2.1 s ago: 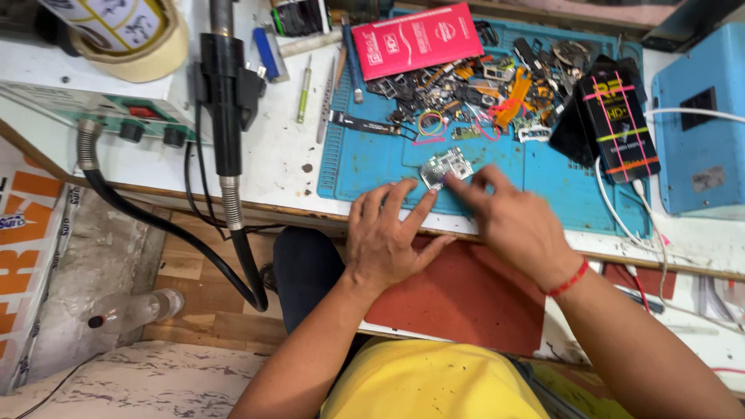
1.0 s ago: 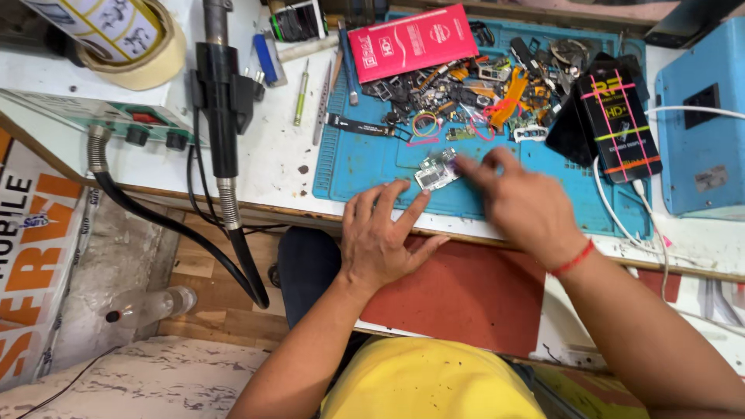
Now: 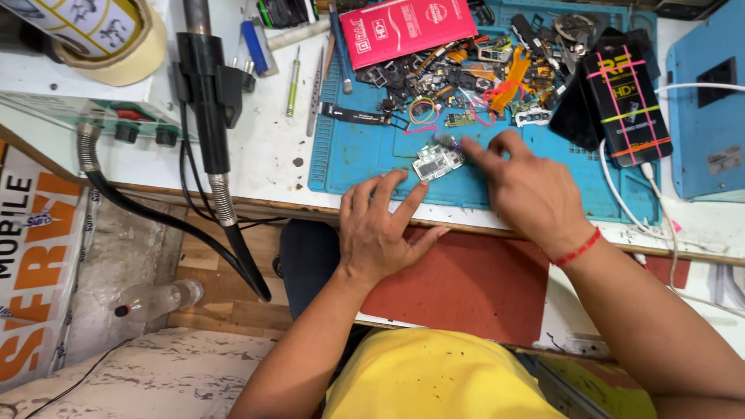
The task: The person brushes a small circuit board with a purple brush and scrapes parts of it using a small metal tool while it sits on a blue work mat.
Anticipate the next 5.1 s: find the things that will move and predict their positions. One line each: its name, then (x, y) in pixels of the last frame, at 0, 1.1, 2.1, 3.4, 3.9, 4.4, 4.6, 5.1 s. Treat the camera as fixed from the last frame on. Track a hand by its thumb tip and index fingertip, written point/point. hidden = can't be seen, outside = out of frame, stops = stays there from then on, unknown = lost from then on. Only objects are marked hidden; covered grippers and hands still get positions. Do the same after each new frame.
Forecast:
purple brush: (461, 147) (456, 154) (462, 155) (443, 169) (451, 170) (460, 173) (466, 159) (465, 154)
right hand: (493, 193)/(456, 157) (491, 185)/(458, 153) (491, 179)/(456, 148) (492, 181)/(448, 159) (459, 226)/(452, 155) (479, 203)/(459, 153) (482, 203)/(465, 156) (487, 195)/(465, 150)

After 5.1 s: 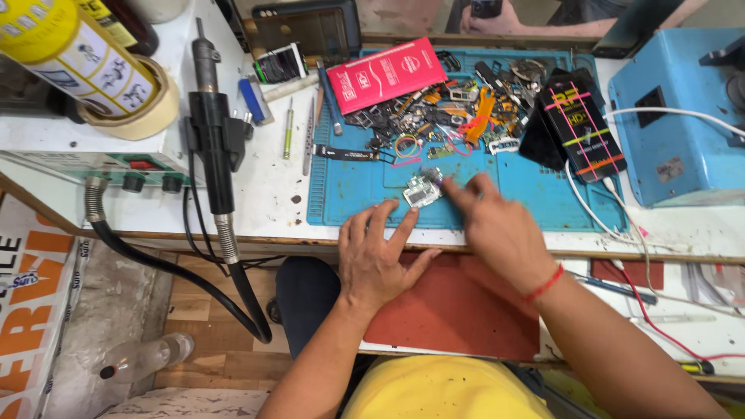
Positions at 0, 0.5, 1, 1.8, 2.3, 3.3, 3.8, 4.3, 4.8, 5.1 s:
purple brush: (446, 183) (443, 187) (439, 200) (433, 198) (447, 185) (443, 200) (419, 198) (442, 199) (429, 200) (438, 198)
left hand: (434, 251)/(415, 212) (434, 250)/(414, 209) (422, 215)/(405, 184) (418, 214)/(400, 202) (417, 215)/(396, 206) (415, 218)/(400, 198) (417, 221)/(400, 201) (415, 219)/(397, 204) (411, 215)/(397, 200) (418, 233)/(415, 217)
right hand: (469, 217)/(445, 179) (469, 211)/(441, 173) (468, 222)/(442, 188) (461, 220)/(438, 193) (479, 218)/(445, 197) (484, 217)/(450, 189) (455, 225)/(428, 195) (473, 213)/(438, 187) (472, 215)/(434, 187) (472, 231)/(438, 196)

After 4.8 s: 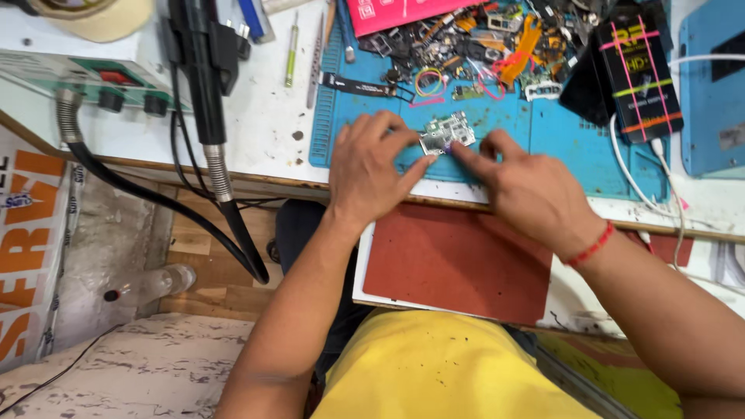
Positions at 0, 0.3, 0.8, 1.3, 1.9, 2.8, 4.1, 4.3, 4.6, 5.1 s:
purple brush: (453, 147) (463, 145) (450, 153) (483, 128) (456, 150) (463, 140) (453, 136) (464, 133) (459, 146) (468, 149)
left hand: (430, 162)/(416, 143) (435, 183)/(434, 164) (432, 184)/(433, 165) (431, 185)/(436, 163) (434, 181)/(432, 165) (429, 158)/(422, 146) (436, 180)/(430, 145) (434, 181)/(429, 148) (435, 164)/(415, 123) (441, 159)/(416, 138)
right hand: (500, 168)/(460, 131) (497, 187)/(464, 143) (509, 177)/(458, 149) (523, 131)/(476, 120) (513, 149)/(470, 135) (511, 145)/(464, 125) (501, 135)/(456, 120) (504, 141)/(460, 122) (507, 159)/(465, 141) (509, 185)/(478, 144)

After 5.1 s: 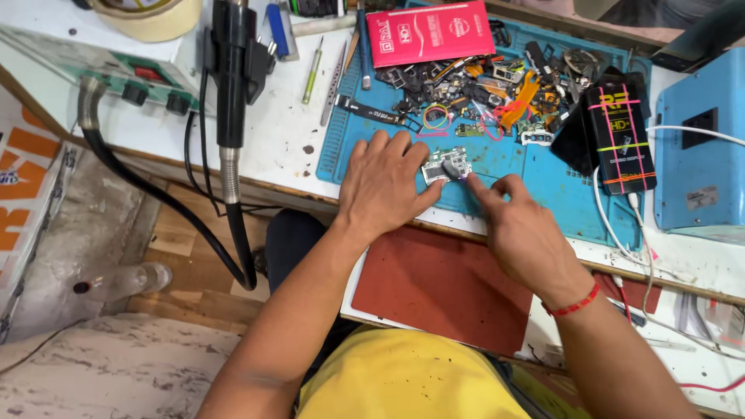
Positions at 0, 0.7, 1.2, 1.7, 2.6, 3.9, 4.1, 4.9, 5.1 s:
purple brush: (466, 178) (449, 177) (455, 174) (478, 161) (472, 163) (466, 164) (472, 153) (441, 181) (439, 179)
left hand: (440, 185)/(418, 163) (437, 190)/(427, 166) (432, 206)/(432, 185) (427, 208)/(427, 191) (430, 207)/(432, 189) (426, 215)/(428, 190) (425, 217)/(427, 193) (425, 209)/(426, 186) (423, 210)/(426, 186)
right hand: (501, 215)/(475, 174) (482, 214)/(456, 169) (478, 215)/(458, 167) (504, 206)/(481, 160) (503, 199)/(480, 156) (493, 198)/(465, 162) (499, 200)/(468, 165) (482, 206)/(451, 169) (483, 208)/(451, 167)

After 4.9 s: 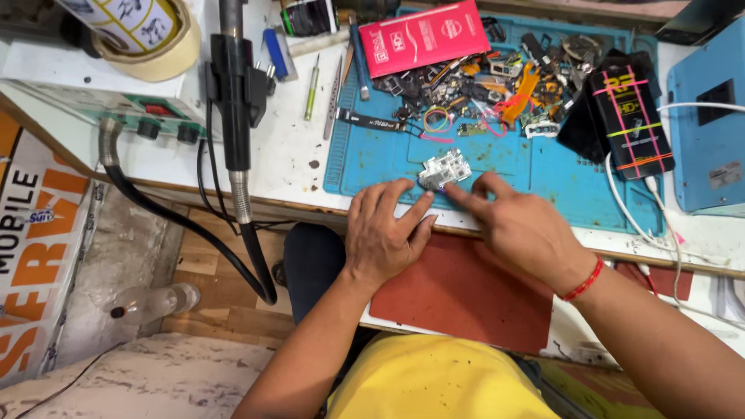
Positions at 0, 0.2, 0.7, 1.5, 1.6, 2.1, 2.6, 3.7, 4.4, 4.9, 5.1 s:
purple brush: (445, 187) (443, 186) (443, 188) (442, 188) (479, 162) (465, 175) (465, 177) (451, 155) (453, 153) (457, 173) (433, 197)
left hand: (431, 217)/(430, 194) (429, 218)/(430, 194) (432, 219)/(433, 194) (434, 216)/(433, 191) (431, 225)/(433, 201) (429, 223)/(429, 200) (438, 194)/(434, 162) (436, 213)/(432, 194) (434, 213)/(431, 189) (440, 220)/(430, 193) (438, 217)/(432, 200)
right hand: (489, 210)/(454, 175) (489, 211)/(454, 173) (488, 216)/(452, 176) (480, 215)/(454, 176) (501, 206)/(474, 173) (502, 197)/(466, 171) (497, 215)/(470, 178) (489, 174)/(446, 164) (489, 174)/(454, 161) (484, 211)/(460, 168) (440, 239)/(440, 196)

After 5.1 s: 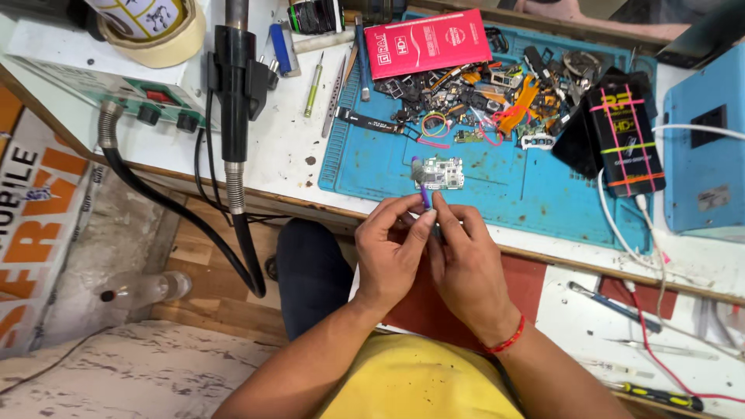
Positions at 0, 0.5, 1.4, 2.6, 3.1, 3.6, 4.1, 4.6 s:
purple brush: (426, 197) (426, 234) (427, 194) (437, 197) (519, 193) (472, 186) (447, 198) (464, 186)
left hand: (430, 217)/(425, 200) (413, 252)/(428, 235) (393, 226)/(408, 207) (411, 224)/(421, 210) (476, 254)/(475, 233) (450, 240)/(434, 196) stops
right hand: (431, 239)/(434, 196) (448, 229)/(440, 206) (458, 192)/(447, 154) (463, 189)/(452, 151) (501, 202)/(512, 171) (493, 223)/(479, 182) (489, 237)/(457, 200) (490, 218)/(465, 181)

